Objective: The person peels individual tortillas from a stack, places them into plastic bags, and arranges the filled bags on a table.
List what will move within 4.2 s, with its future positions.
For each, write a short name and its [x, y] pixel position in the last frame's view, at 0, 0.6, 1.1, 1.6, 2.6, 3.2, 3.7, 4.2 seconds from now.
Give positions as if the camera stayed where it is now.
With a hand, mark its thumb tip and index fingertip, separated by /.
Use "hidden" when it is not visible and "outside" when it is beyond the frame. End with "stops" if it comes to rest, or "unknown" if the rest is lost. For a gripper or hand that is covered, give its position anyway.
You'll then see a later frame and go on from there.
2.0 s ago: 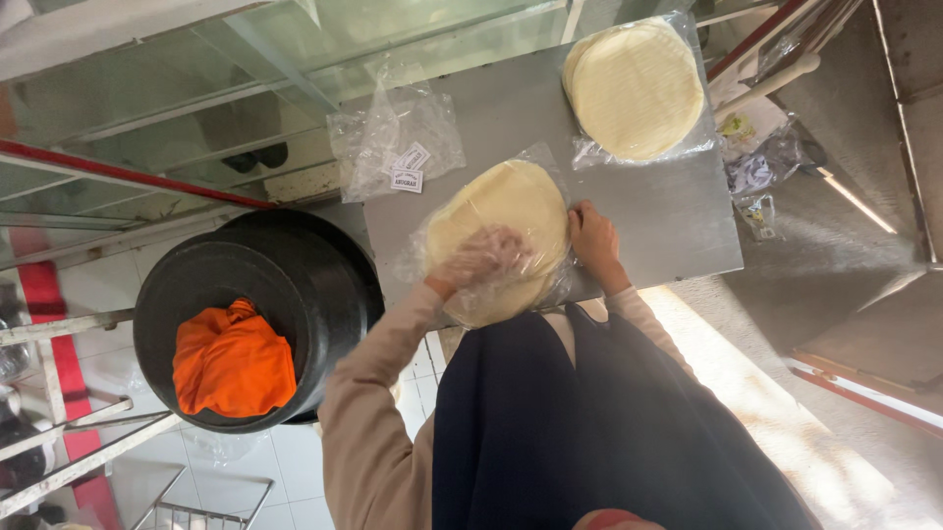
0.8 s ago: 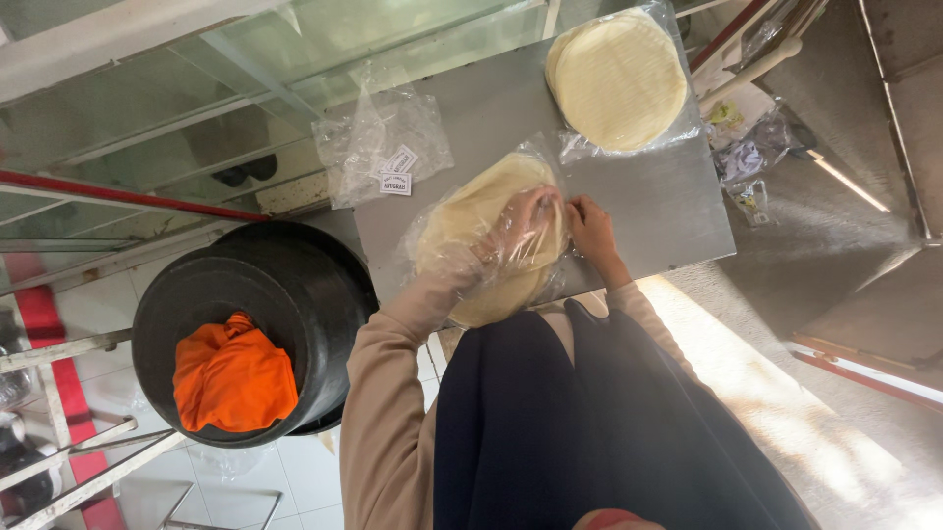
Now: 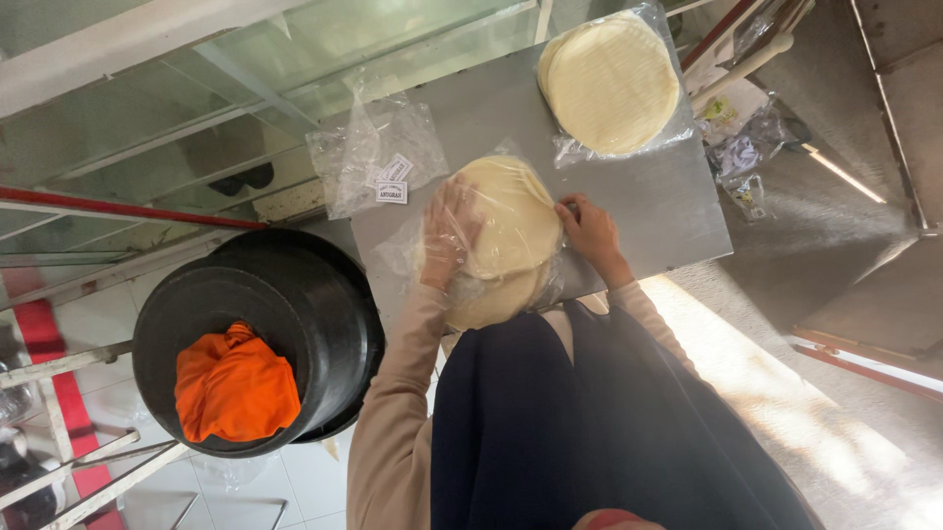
tortilla stack in clear plastic bag: [498, 216] [501, 210] [519, 210] [522, 209] [553, 217] stops
left hand: [483, 218]/[473, 183] [478, 244]/[459, 223] [531, 340]/[544, 327] [506, 272]/[500, 269] [504, 172]/[491, 151] [553, 232]/[555, 198] [533, 290]/[549, 273] [535, 321]/[555, 293]
right hand: [560, 208]/[565, 203] [559, 163]/[562, 159] [542, 303]/[537, 304] [509, 319]/[493, 313] [501, 227]/[506, 189] [567, 240]/[586, 207] [580, 301]/[585, 264] [663, 276]/[656, 249]

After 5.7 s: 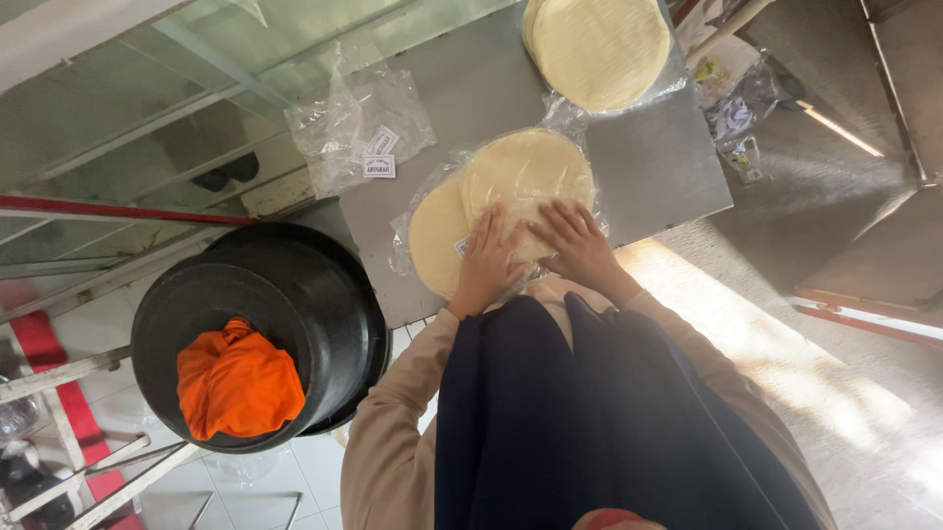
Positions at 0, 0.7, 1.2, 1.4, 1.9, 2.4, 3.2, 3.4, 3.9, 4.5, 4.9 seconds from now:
tortilla stack in clear plastic bag: [529, 191] [522, 176] [584, 155] [604, 94] [587, 34] stops
stack of round tortillas: [442, 238] [442, 238] [442, 238] [442, 238] [442, 238] [442, 238] [442, 238] [442, 238] [478, 237] [471, 232] [470, 212]
clear plastic bag: [430, 240] [430, 240] [430, 240] [430, 240] [430, 240] [430, 240] [430, 240] [430, 240] [452, 176] [411, 224] [396, 234]
small white printed label: [463, 246] [463, 246] [463, 246] [463, 246] [463, 246] [463, 246] [463, 246] [463, 246] [476, 257] [472, 248] [472, 228]
left hand: [529, 265]/[522, 219] [480, 207]/[492, 197] [524, 163]/[531, 136] [546, 107]/[547, 93] [545, 55]/[531, 60] [583, 35]/outside [584, 43]/[559, 7] [572, 54]/[554, 17] [454, 198]/[436, 180] [418, 209]/[411, 209] [399, 203]/[398, 202]
right hand: [539, 262]/[529, 222] [551, 219]/[541, 199] [607, 132]/[596, 129] [641, 32]/[625, 40] outside [578, 23]/outside [579, 24]/outside [578, 28]/outside [541, 108]/[539, 76] [497, 199]/[514, 195] [514, 204]/[507, 201]

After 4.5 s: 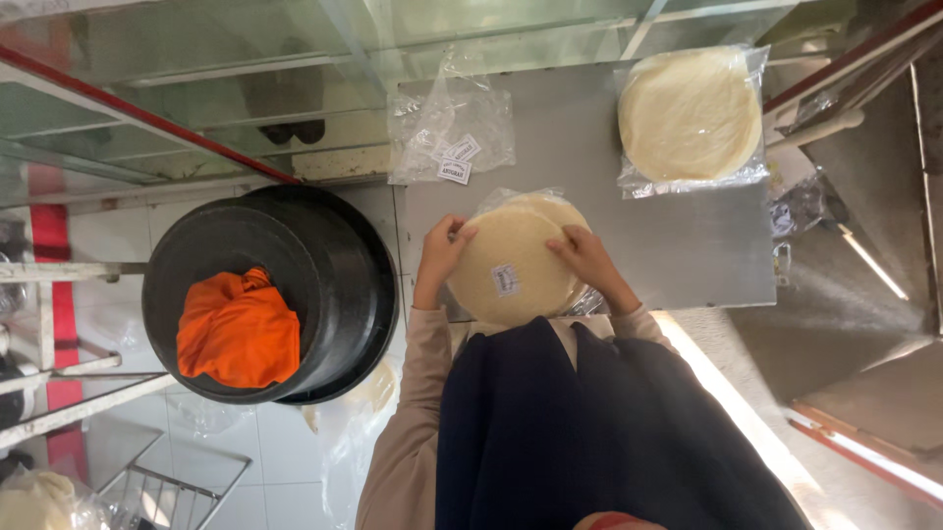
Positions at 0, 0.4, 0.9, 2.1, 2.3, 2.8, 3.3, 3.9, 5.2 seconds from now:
stack of round tortillas: [510, 265] [515, 246] [500, 243] [360, 391] [379, 384] [453, 319] [513, 267] [532, 233] [525, 247]
clear plastic bag: [516, 265] [525, 253] [519, 252] [377, 376] [395, 366] [468, 302] [528, 244] [555, 227] [559, 233]
small white printed label: [505, 280] [512, 261] [497, 251] [373, 394] [390, 393] [443, 310] [513, 250] [531, 236] hidden
left hand: [473, 231]/[466, 229] [455, 219]/[454, 219] [448, 234]/[437, 215] [416, 349]/[419, 364] [437, 349]/[438, 362] [447, 263]/[443, 244] [507, 179]/[505, 180] [494, 163]/[491, 170] [524, 186]/[523, 193]
right hand: [548, 244]/[564, 245] [568, 256]/[561, 250] [594, 256]/[592, 255] [408, 348]/[401, 336] [415, 345]/[406, 322] [465, 285]/[455, 248] [528, 219]/[532, 207] [569, 198]/[568, 187] [566, 228]/[562, 204]

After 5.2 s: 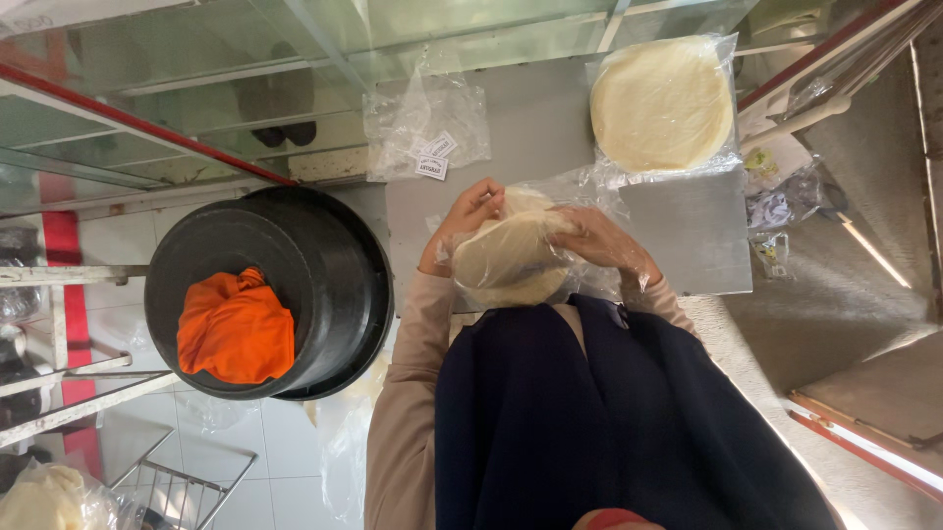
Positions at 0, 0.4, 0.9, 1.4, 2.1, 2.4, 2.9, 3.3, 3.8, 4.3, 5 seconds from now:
stack of round tortillas: [511, 255] [526, 256] [530, 269] [537, 259] [522, 247] [528, 250] [536, 239] [569, 206] [684, 173] [522, 212] [500, 229]
clear plastic bag: [545, 238] [544, 244] [552, 261] [548, 255] [545, 246] [553, 249] [540, 236] [499, 209] [515, 238] [549, 222] [549, 222]
small white printed label: hidden [534, 272] [531, 285] [528, 274] [527, 260] [536, 263] [546, 250] [568, 221] [670, 182] [512, 233] [477, 246]
left hand: [504, 198]/[504, 204] [495, 198]/[507, 202] [511, 217]/[510, 221] [523, 200]/[519, 198] [482, 175]/[480, 170] [492, 206]/[487, 193] [450, 191]/[451, 188] [401, 203]/[406, 202] [398, 228]/[395, 227] [444, 219]/[463, 207] [454, 231]/[461, 236]
right hand: [547, 239]/[543, 214] [561, 233]/[552, 212] [566, 262]/[550, 233] [598, 225]/[546, 206] [566, 236]/[555, 229] [576, 244]/[567, 238] [585, 235]/[574, 231] [615, 229]/[613, 214] [717, 218]/[726, 191] [577, 211]/[570, 195] [497, 247]/[492, 225]

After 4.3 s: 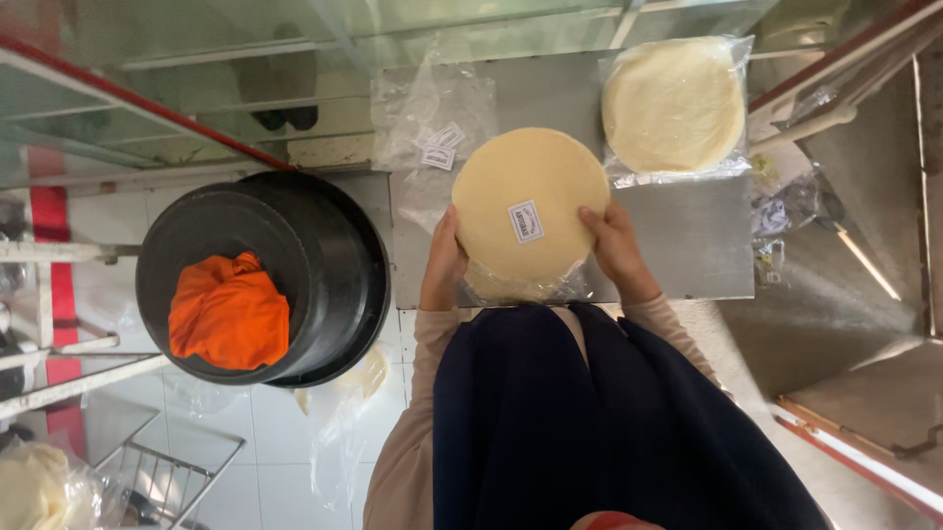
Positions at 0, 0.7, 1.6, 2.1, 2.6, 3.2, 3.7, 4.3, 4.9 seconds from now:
stack of round tortillas: [530, 206] [507, 223] [517, 216] [541, 208] [547, 214] [543, 211] [567, 200] [533, 212] [515, 209]
small white printed label: [526, 222] [491, 233] [544, 218] [575, 210] [467, 182] [434, 162] stops
round pale tortilla: hidden hidden hidden hidden hidden hidden [491, 213] [444, 220] [457, 200]
left hand: [452, 209]/[472, 198] [462, 221]/[468, 227] [483, 219]/[496, 224] [507, 214]/[516, 224] [493, 227]/[507, 223] [507, 225]/[511, 228] [455, 224]/[456, 228] [468, 212]/[471, 196] [496, 221]/[492, 196]
right hand: [586, 209]/[580, 193] [504, 241]/[500, 218] [530, 228]/[534, 209] [605, 207]/[599, 206] [511, 212]/[507, 196] [520, 231]/[524, 212] [614, 178]/[614, 171] [588, 178]/[582, 173] [520, 218]/[514, 200]

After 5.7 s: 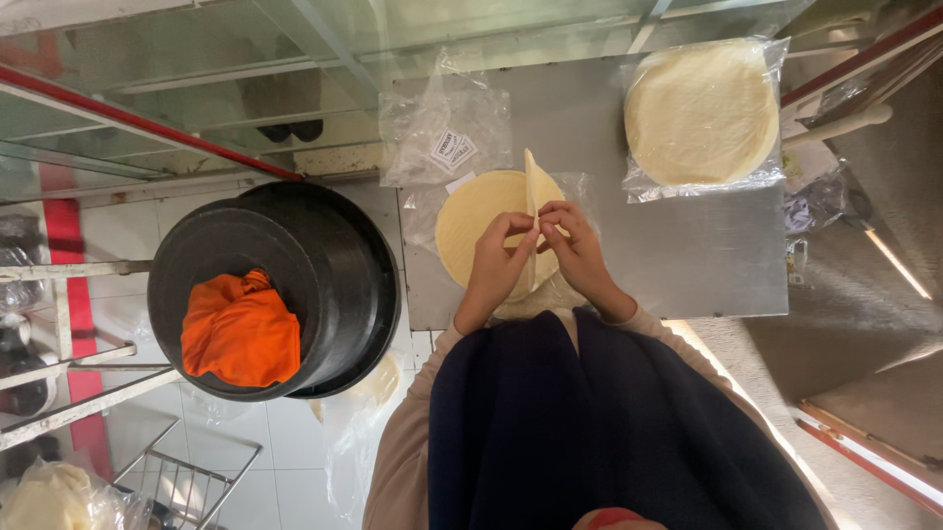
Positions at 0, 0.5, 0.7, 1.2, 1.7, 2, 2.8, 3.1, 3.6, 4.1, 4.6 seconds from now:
stack of round tortillas: [536, 221] [532, 218] [533, 218] [534, 218] [525, 210] [517, 222] [553, 219] [548, 224] stops
left hand: [536, 233]/[531, 224] [520, 228]/[523, 232] [521, 228]/[522, 231] [536, 242]/[524, 226] [507, 225]/[505, 213] [482, 229]/[488, 211] [561, 254]/[549, 226] [535, 240]/[536, 239] [537, 248]/[536, 250] [537, 244]/[533, 244] [535, 243]/[531, 237]
right hand: [544, 227]/[537, 227] [531, 243]/[538, 228] [533, 241]/[537, 229] [542, 232]/[537, 231] [527, 255]/[526, 215] [558, 205]/[537, 196] [569, 236]/[556, 233] [555, 238]/[554, 241] [546, 252]/[548, 239] [546, 251]/[544, 246] [545, 247]/[539, 244]

